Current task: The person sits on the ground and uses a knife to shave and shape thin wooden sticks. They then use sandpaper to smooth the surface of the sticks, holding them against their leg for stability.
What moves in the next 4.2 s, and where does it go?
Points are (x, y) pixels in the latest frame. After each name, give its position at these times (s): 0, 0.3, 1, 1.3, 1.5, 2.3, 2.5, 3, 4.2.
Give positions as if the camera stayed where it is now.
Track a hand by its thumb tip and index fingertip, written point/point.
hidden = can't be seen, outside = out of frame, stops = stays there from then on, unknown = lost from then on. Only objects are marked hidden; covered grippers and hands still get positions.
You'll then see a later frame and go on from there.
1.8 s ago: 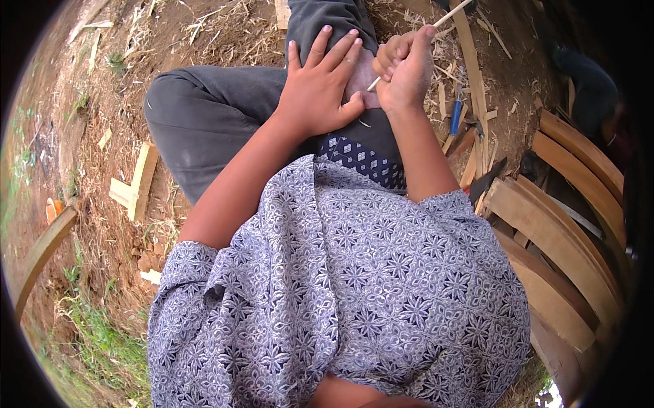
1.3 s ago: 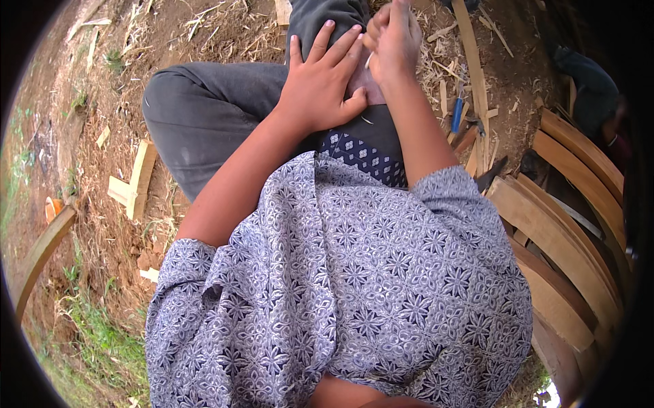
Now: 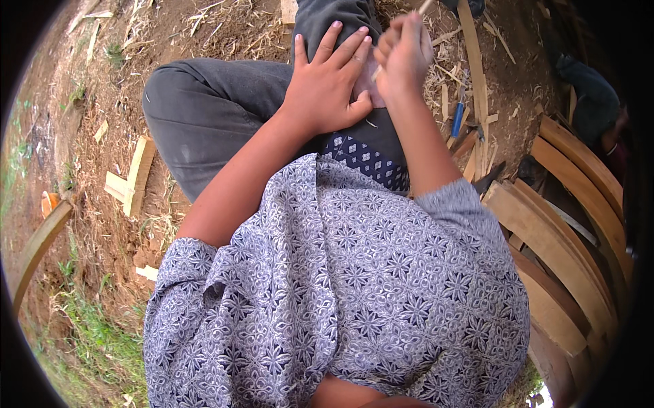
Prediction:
thin pale wooden stick: (406, 33) (423, 45) (428, 54) (425, 50) (419, 48) (427, 59) (408, 40) (415, 38) (431, 96)
left hand: (365, 94)/(367, 43) (363, 93)/(366, 40) (364, 97)/(372, 44) (364, 94)/(369, 41) (363, 94)/(368, 41) (361, 98)/(369, 43) (363, 98)/(373, 44) (363, 101)/(372, 47) (380, 107)/(383, 88)
right hand: (414, 12)/(394, 22) (425, 36)/(404, 46) (432, 41)/(408, 47) (435, 40)/(419, 28) (427, 35)/(416, 29) (429, 37)/(411, 39) (422, 16)/(404, 15) (420, 18)/(405, 19) (461, 76)/(432, 84)

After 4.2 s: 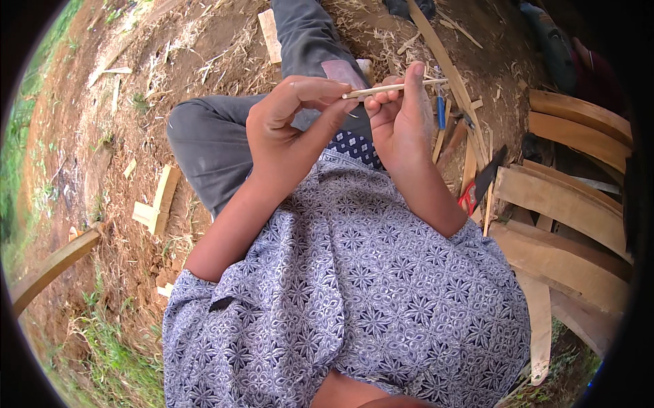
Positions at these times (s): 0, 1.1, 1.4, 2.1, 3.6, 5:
thin pale wooden stick: (394, 88) (396, 92) (401, 89) (405, 90) (401, 83) (406, 65)
left hand: (347, 105)/(342, 87) (331, 103)/(339, 74) (338, 98)/(340, 70) (340, 98)/(339, 62) stops
right hand: (422, 66)/(401, 82) (367, 88)/(362, 83) (360, 88)/(357, 83) (359, 85)/(356, 81) (356, 88)/(360, 84) (359, 76)/(365, 72)

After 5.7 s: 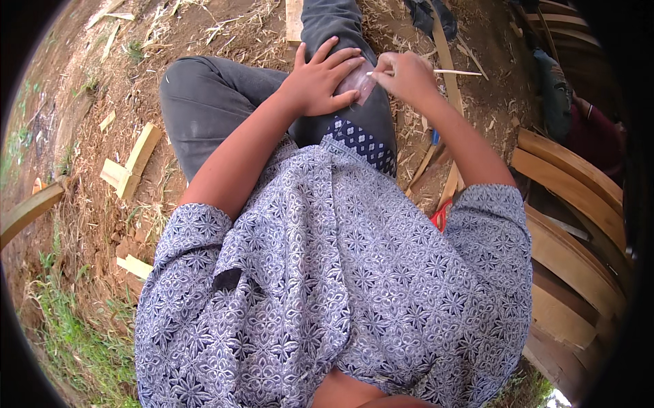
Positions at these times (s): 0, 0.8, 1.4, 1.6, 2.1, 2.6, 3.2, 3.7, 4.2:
thin pale wooden stick: (425, 71) (421, 73) (420, 94) (419, 98) (417, 97) (412, 97) (408, 110) (401, 113) (394, 114)
right hand: (372, 81)/(378, 78) (373, 80)/(378, 77) (366, 85)/(377, 80) (369, 89)/(377, 86) (367, 84)/(376, 80) (373, 82)/(384, 84) (381, 84)/(377, 80) (379, 95)/(374, 91) (368, 101)/(368, 100)

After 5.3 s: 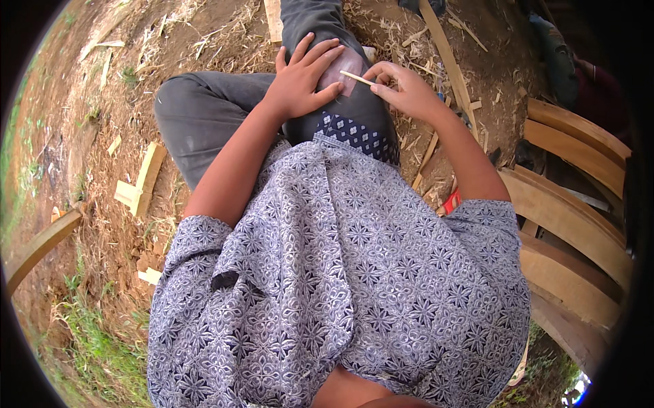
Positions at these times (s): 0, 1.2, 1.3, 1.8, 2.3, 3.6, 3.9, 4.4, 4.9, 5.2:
thin pale wooden stick: (392, 93) (391, 85) (381, 92) (388, 78) (387, 82) (380, 88) (362, 83) (237, 81) (225, 83) (233, 97)
right hand: (376, 86)/(369, 78) (364, 82)/(361, 79) (364, 80)/(361, 78) (384, 75)/(376, 72) (379, 82)/(375, 78) (371, 84)/(371, 85) (366, 85)/(364, 83) (375, 60)/(362, 39) (389, 53)/(377, 41) (385, 58)/(376, 64)

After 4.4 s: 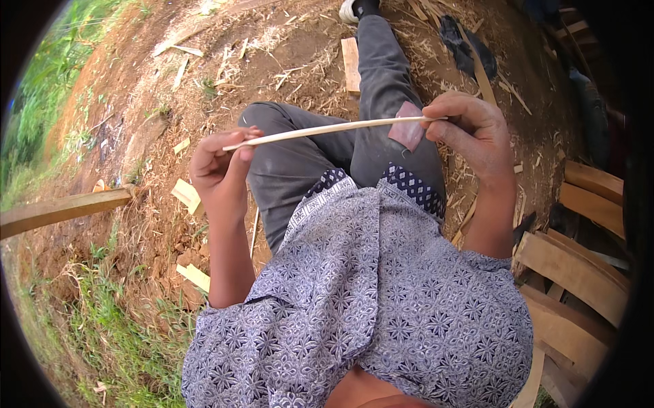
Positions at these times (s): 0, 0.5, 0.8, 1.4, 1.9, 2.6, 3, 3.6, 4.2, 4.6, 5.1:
thin pale wooden stick: (332, 128) (326, 128) (329, 139) (346, 178) (343, 189) (358, 136) (361, 130) (379, 112) (387, 109) (412, 105) (416, 114)
left hand: (249, 147)/(239, 137) (226, 155)/(222, 140) (230, 158)/(226, 149) (283, 193)/(270, 193) (289, 199)/(276, 201) (286, 216)/(272, 215) (280, 260)/(279, 264) (296, 237)/(308, 253) (307, 236)/(322, 251) (312, 235)/(329, 248) (314, 239)/(334, 248)
right hand: (432, 128)/(424, 111) (443, 125)/(435, 114) (439, 128)/(432, 131) (411, 176)/(403, 168) (395, 188)/(385, 181) (398, 147)/(395, 152) (395, 147)/(396, 157) (406, 139)/(406, 150) (414, 134)/(405, 146) (407, 143)/(398, 143) (405, 142)/(402, 137)

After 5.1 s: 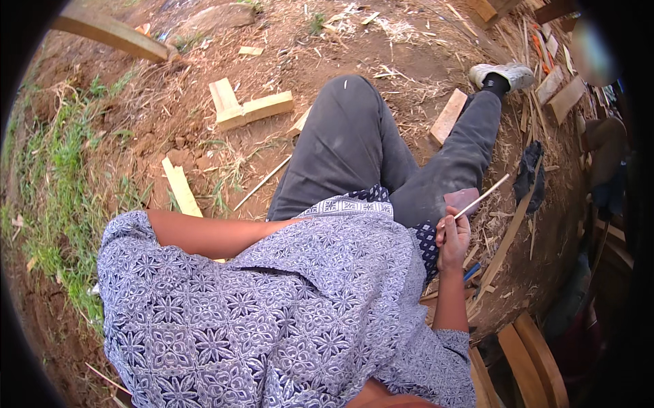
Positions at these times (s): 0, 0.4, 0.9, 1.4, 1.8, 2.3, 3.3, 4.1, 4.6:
thin pale wooden stick: (473, 203) (477, 207) (479, 206) (478, 202) (422, 198) (440, 228) (433, 228) (472, 210) (475, 209)
left hand: (317, 230)/(321, 247) (292, 234)/(288, 220) (163, 217)/(32, 102) (149, 215)/(98, 6) (414, 225)/(430, 208) (415, 232)/(407, 225) (408, 221)/(384, 212) (296, 135)/(290, 130) (270, 172)/(265, 170)
right hand: (448, 215)/(448, 208) (447, 214)/(448, 207) (448, 212)/(449, 206) (450, 210)/(452, 199) (402, 243)/(401, 225) (480, 237)/(459, 213) (473, 230)/(442, 248) (492, 239)/(472, 227) (485, 223)/(479, 205)

